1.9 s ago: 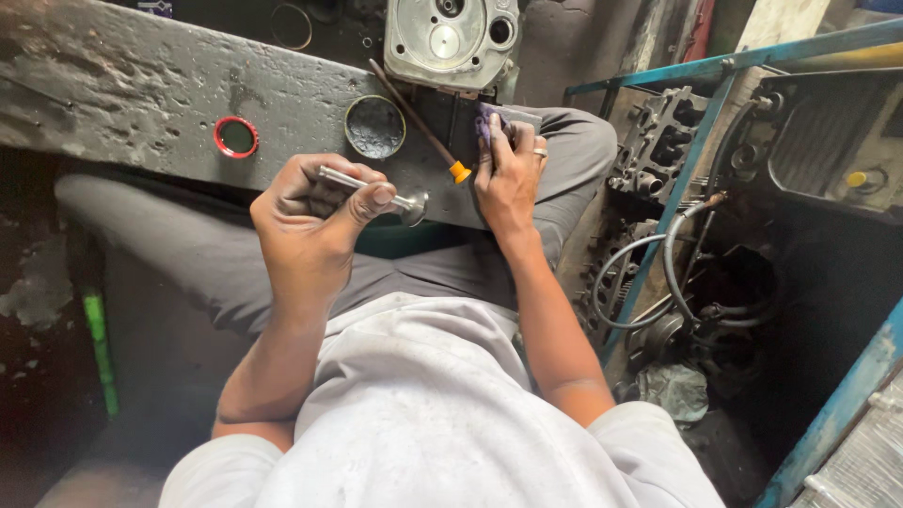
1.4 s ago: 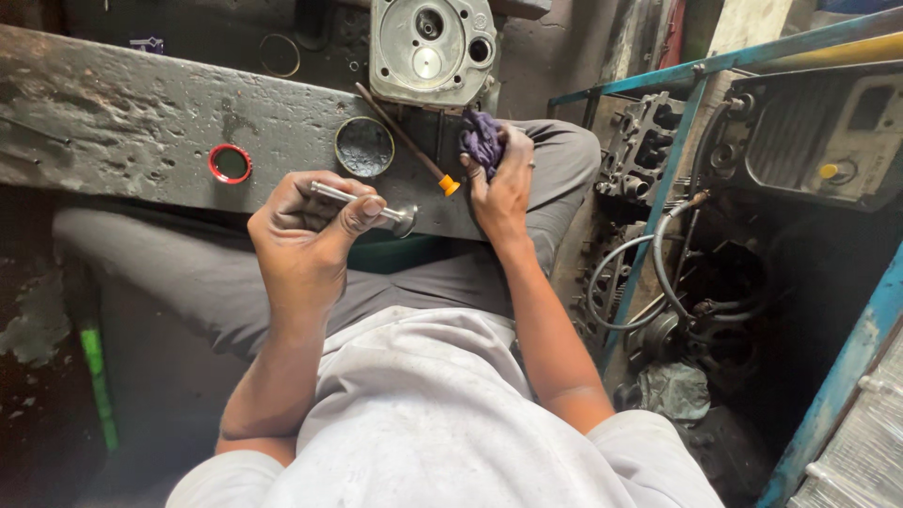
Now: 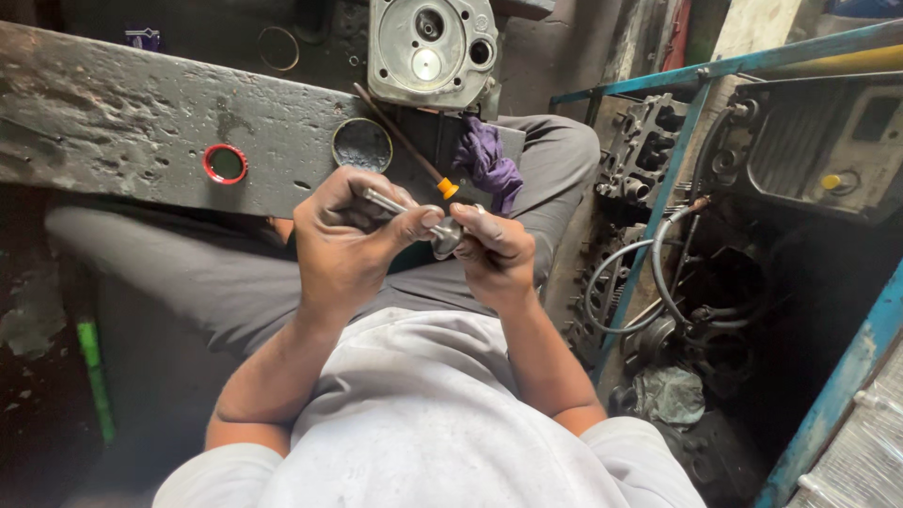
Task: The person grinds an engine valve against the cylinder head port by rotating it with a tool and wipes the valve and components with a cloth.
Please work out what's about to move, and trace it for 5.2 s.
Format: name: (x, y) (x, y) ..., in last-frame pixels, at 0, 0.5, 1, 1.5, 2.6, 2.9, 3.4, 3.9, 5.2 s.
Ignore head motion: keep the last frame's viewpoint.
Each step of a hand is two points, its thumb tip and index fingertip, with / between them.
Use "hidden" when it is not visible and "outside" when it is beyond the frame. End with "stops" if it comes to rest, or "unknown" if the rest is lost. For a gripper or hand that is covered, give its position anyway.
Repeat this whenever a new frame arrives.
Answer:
steel engine valve: (416, 220) (428, 209) (434, 191) (486, 98) (436, 5) (430, 16) (426, 25) stops
lapping stick with orange suction cup: (406, 140) (406, 140) (406, 140) (406, 140) (406, 140) (406, 140) (406, 140) (406, 140) (430, 20)
left hand: (426, 213)/(400, 200) (418, 208)/(426, 184) (456, 200)/(425, 175) (413, 166)/(408, 148) (56, 265)/(99, 238) (60, 263)/(101, 236) (57, 263)/(97, 235) (362, 180)/(360, 172) (343, 138)/(329, 119)
right hand: (454, 245)/(456, 214) (468, 232)/(454, 197) (476, 189)/(492, 133) (491, 99)/(573, 49) (434, 30)/outside (428, 42)/outside (456, 81)/(465, 39) (475, 163)/(486, 160) outside

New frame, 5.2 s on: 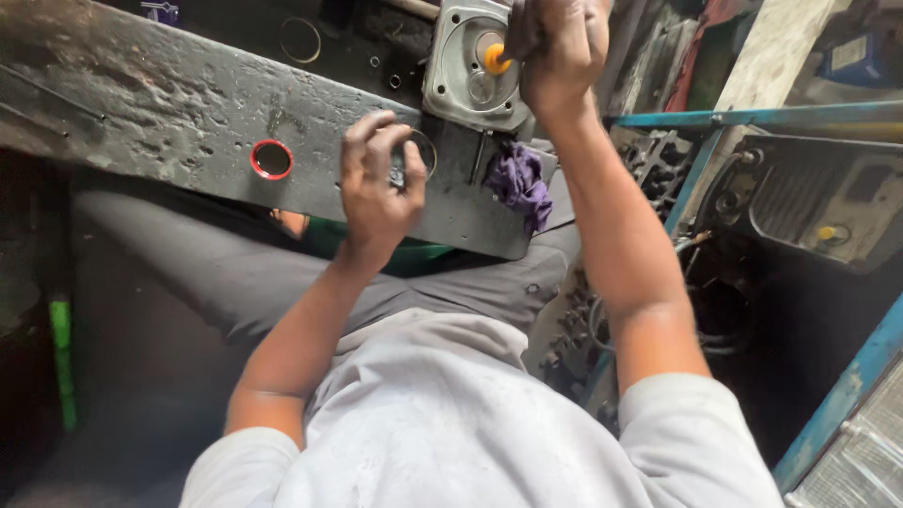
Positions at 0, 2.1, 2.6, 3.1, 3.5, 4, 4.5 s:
steel engine valve: (488, 49) hidden hidden hidden (464, 153) (383, 136) (369, 112)
lapping stick with orange suction cup: (514, 51) hidden hidden hidden (570, 126) (482, 130) (412, 133)

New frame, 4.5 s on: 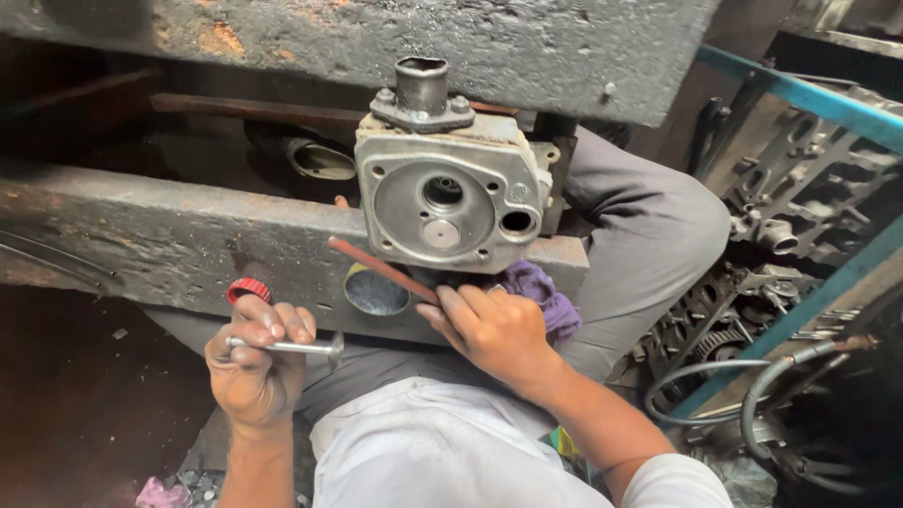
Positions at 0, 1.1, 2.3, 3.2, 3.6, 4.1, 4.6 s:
steel engine valve: (289, 346) (275, 368) outside outside outside outside outside
lapping stick with orange suction cup: (392, 274) (431, 291) stops
left hand: (244, 363)/(271, 347) (281, 366)/(255, 367) outside outside outside outside outside
right hand: (425, 311)/(443, 292) (421, 304)/(420, 284) outside outside outside (476, 486)/outside (474, 482)/outside

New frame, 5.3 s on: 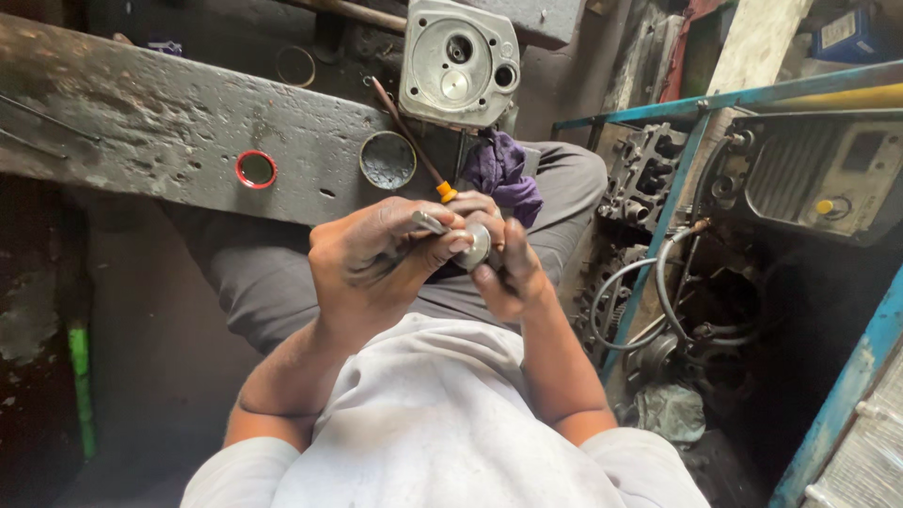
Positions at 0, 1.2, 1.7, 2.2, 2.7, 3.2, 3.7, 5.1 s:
steel engine valve: (454, 234) (408, 236) (127, 227) (96, 252) (96, 250) (342, 208) (429, 196) (489, 179)
left hand: (458, 237)/(445, 216) (416, 233)/(389, 219) (119, 207)/(121, 235) (86, 236)/(100, 260) (88, 235)/(103, 257) (343, 209)/(329, 178) (421, 195)/(426, 177) (478, 203)/(495, 183)
right hand: (475, 264)/(480, 229) (451, 259)/(425, 232) (357, 243)/(291, 179) (344, 215)/(279, 168) (343, 214)/(277, 164) (426, 284)/(415, 194) (488, 279)/(476, 188) (503, 179)/(529, 108)

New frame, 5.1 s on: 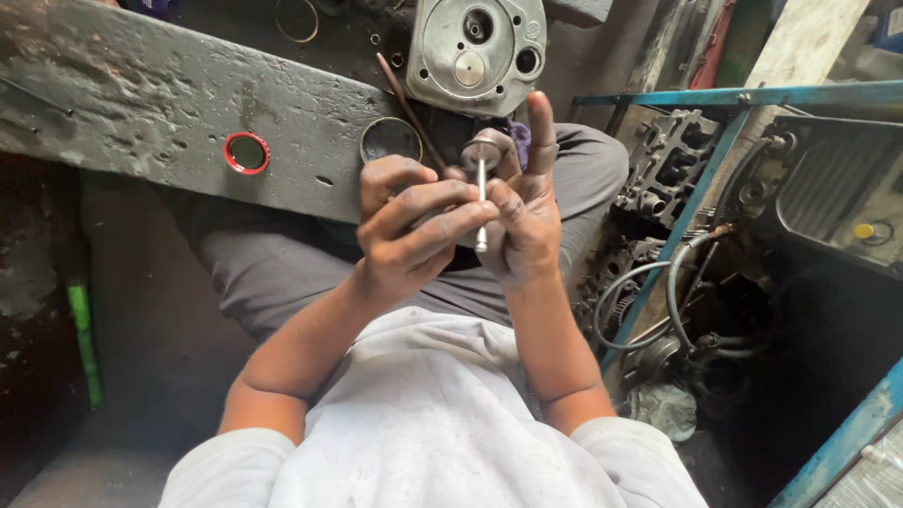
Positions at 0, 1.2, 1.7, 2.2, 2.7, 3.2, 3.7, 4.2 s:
steel engine valve: (481, 190) (484, 34) (488, 47) (490, 44) (504, 39) (520, 42) (572, 113) (522, 159)
purple cloth: (519, 141) (519, 141) (519, 141) (519, 141) (519, 141) (519, 141) (519, 141) (514, 174)
left hand: (466, 216)/(485, 201) (363, 125)/(339, 103) (380, 115)/(356, 93) (379, 116)/(349, 91) (371, 116)/(341, 91) (394, 124)/(373, 98) (491, 183)/(484, 182) (489, 153)/(489, 164)
right hand: (496, 192)/(536, 104) (504, 49)/(529, 6) (494, 85)/(531, 30) (471, 70)/(548, 30) (498, 61)/(596, 25) (536, 63)/(631, 24) (627, 119)/(631, 82) (563, 155)/(605, 76)

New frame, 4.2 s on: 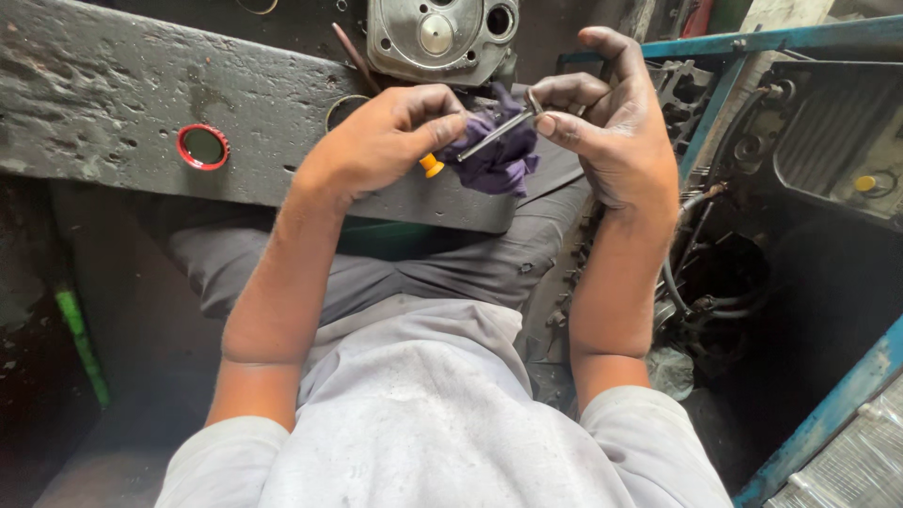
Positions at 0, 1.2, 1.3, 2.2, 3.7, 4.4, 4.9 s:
steel engine valve: (501, 131) (513, 109) (515, 107) (490, 114) hidden hidden hidden
purple cloth: (494, 148) (479, 168) (479, 165) (468, 156) (462, 164) stops
left hand: (464, 128)/(465, 140) (489, 154)/(477, 150) (488, 151)/(473, 144) (458, 124)/(447, 115) (456, 159)/(443, 156) (456, 161)/(443, 158) (447, 151)/(434, 148)
right hand: (543, 124)/(586, 32) (550, 84)/(595, 38) (555, 81)/(598, 42) (511, 151)/(583, 104) (484, 17)/outside (475, 49)/outside (479, 76)/outside

